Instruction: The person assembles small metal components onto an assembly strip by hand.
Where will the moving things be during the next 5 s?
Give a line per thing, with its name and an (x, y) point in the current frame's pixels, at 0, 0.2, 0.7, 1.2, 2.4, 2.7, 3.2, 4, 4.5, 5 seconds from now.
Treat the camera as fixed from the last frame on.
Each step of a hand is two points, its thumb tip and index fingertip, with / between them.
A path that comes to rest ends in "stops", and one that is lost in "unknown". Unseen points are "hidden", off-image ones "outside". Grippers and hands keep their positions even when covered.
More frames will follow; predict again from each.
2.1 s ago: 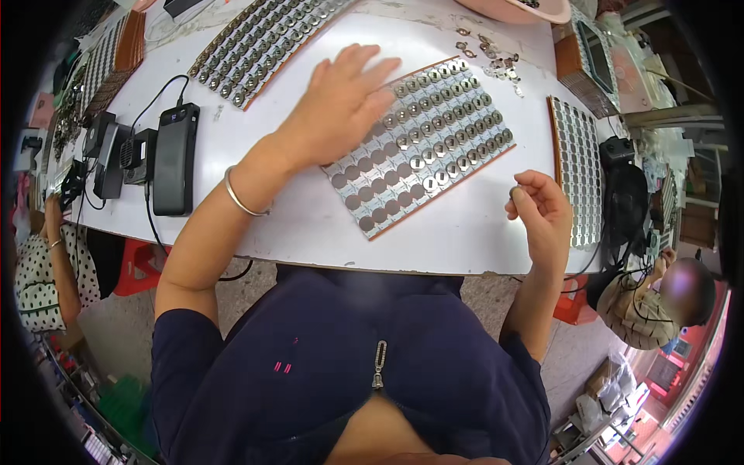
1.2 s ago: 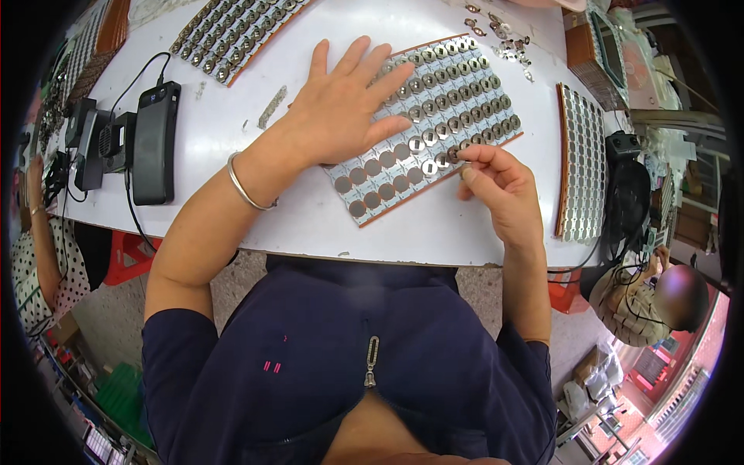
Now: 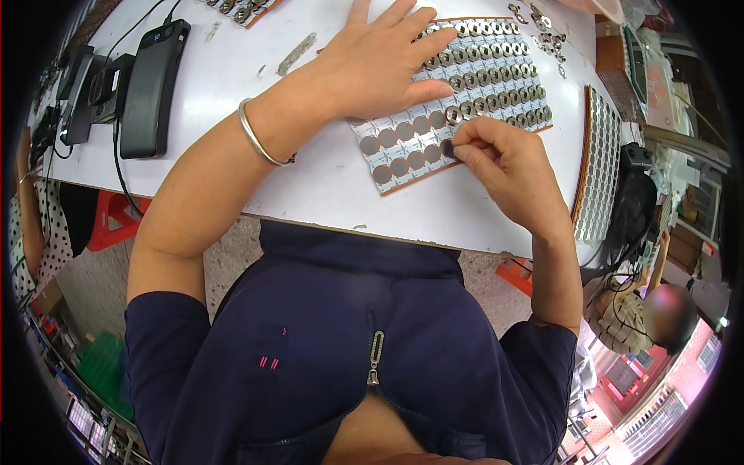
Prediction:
small round metal piece: hidden hidden hidden (567, 83) (450, 131) (440, 123) stops
right hand: (464, 150)/(459, 146) (456, 149)/(455, 143) (450, 157)/(457, 139) (567, 89)/(568, 76) (455, 127)/(448, 117) (446, 121)/(445, 114) (444, 125)/(445, 113) (458, 125)/(462, 99) (538, 58)/(532, 49) (554, 69)/(546, 58)

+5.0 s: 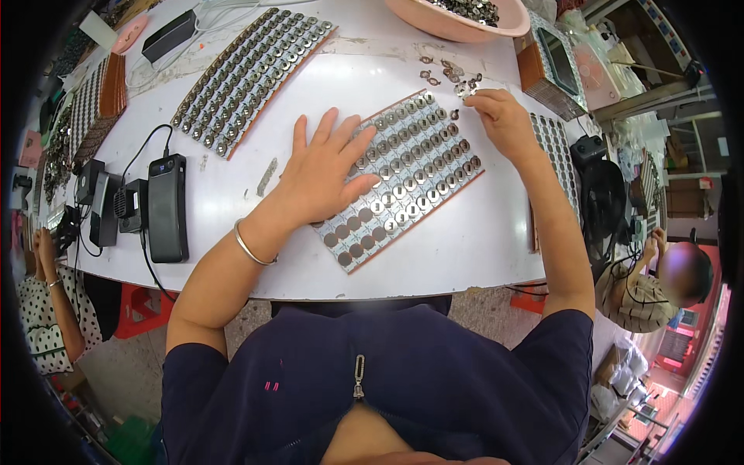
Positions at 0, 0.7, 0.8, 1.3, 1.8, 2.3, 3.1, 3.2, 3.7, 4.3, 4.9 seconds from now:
small round metal piece: hidden (470, 114) (467, 112) (400, 184) (367, 186) (358, 185) (374, 205) stops
small round metal piece: hidden hidden hidden hidden hidden hidden (465, 100) (461, 97) (429, 139) (350, 180) (343, 182)
left hand: (367, 178)/(368, 129) (367, 178)/(368, 129) (368, 179)/(368, 130) (361, 157)/(365, 120) (355, 146)/(358, 119) (356, 145)/(358, 119) (351, 162)/(359, 132) (352, 161)/(359, 131) (354, 156)/(358, 129) unknown
right hand: (479, 110)/(469, 103) (483, 118)/(476, 108) (478, 122)/(471, 113) (410, 175)/(406, 169) (379, 181)/(378, 176) (374, 185)/(375, 173) (463, 104)/(465, 96) (459, 99)/(462, 94) (440, 129)/(435, 125) (372, 171)/(372, 166) (365, 184)/(367, 171)

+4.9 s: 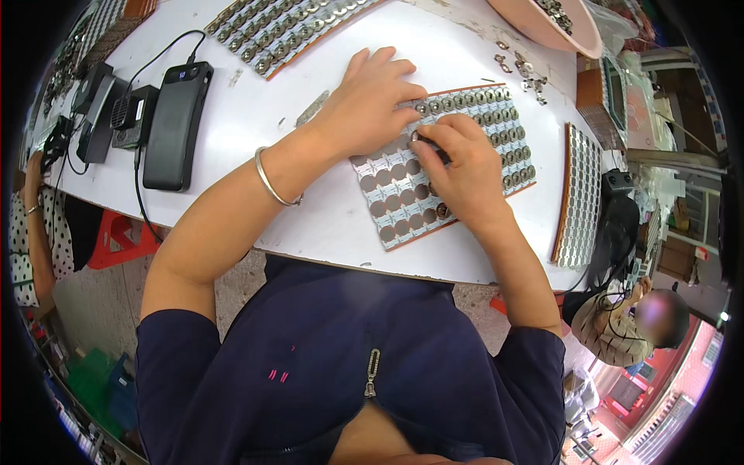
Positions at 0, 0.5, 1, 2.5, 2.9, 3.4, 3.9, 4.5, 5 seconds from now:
assembly board with rows of round pads: (441, 160) (441, 160) (441, 160) (446, 186) (457, 182) stops
small round metal piece: (416, 137) (421, 132) hidden (446, 159) stops
small round metal piece: hidden hidden (535, 85) (481, 123) (467, 124) (439, 134) (438, 132) (441, 130) (449, 133)
left hand: (411, 116)/(421, 96) (399, 118)/(411, 99) (401, 128)/(413, 108) (414, 176)/(430, 110) (425, 177)/(435, 105) (430, 184)/(433, 101) (430, 183)/(435, 101) (422, 188)/(429, 105) unknown
right hand: (417, 147)/(423, 134) (416, 151)/(422, 140) (526, 90)/(532, 81) (485, 118)/(473, 113) (467, 126)/(462, 119) (447, 132)/(445, 124) (443, 139)/(445, 127) (439, 142)/(442, 125) (486, 74)/(486, 64)

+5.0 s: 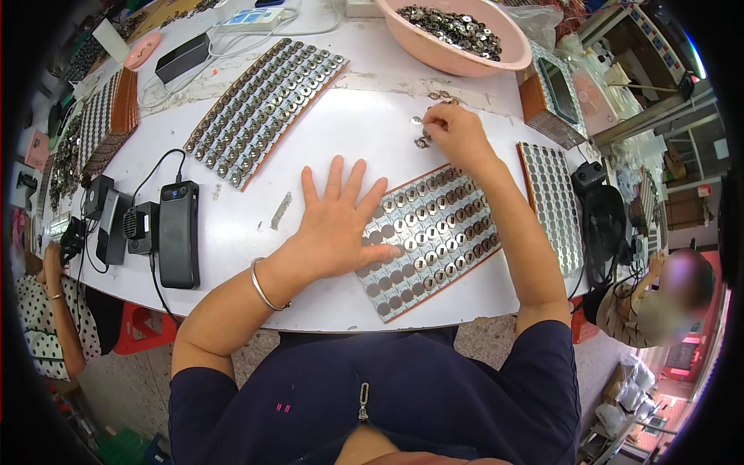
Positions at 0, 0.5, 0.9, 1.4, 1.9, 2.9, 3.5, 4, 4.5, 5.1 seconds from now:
assembly board with rows of round pads: (423, 238) (423, 238) (423, 238) (423, 238) (423, 238) (424, 241) (441, 237) stops
small round metal piece: hidden hidden hidden (407, 133) (465, 140) (456, 174) (448, 184) (413, 199) stops
right hand: (427, 128)/(425, 118) (454, 127)/(451, 125) (419, 131)/(418, 123) (416, 136)/(413, 129) (467, 147)/(462, 143) (457, 178)/(451, 170) (449, 187)/(445, 180) (417, 196)/(416, 195) (414, 195)/(416, 187) (413, 205)/(412, 193)

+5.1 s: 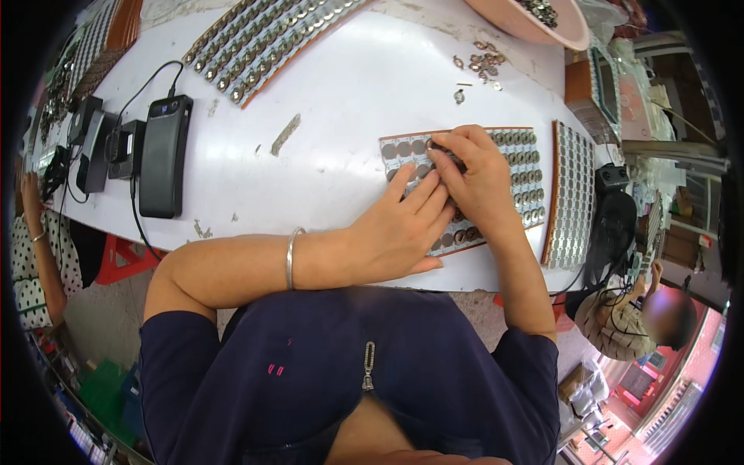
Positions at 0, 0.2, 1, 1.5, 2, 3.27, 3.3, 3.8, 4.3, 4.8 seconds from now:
small round metal piece: (459, 96) (459, 96) (429, 145) (420, 147) (417, 146) hidden hidden hidden hidden (428, 141)
small round metal piece: hidden hidden hidden hidden hidden (429, 140) (421, 146) (404, 152) (399, 149) (414, 142)
right hand: (435, 153)/(437, 140) (471, 113)/(472, 99) (433, 142)/(427, 136) (426, 146)/(428, 138) (425, 153)/(428, 137) (440, 124)/(434, 124) (430, 135)/(424, 134) (414, 147)/(415, 140) (411, 158)/(416, 145) (457, 98)/(454, 83)

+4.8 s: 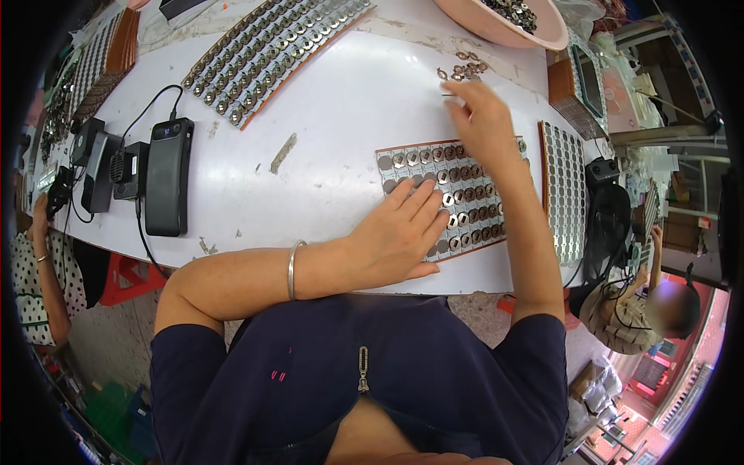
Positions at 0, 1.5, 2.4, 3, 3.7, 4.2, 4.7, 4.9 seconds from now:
small round metal piece: (477, 92) (477, 92) (477, 92) (477, 92) (470, 98) (431, 151) (430, 164) (429, 163)
right hand: (443, 108)/(440, 94) (398, 155)/(397, 155) (392, 168)/(397, 154) (475, 107)/(472, 94) (475, 100)/(468, 93) (438, 151)/(434, 145) (437, 163)/(435, 151) (436, 164)/(437, 151)

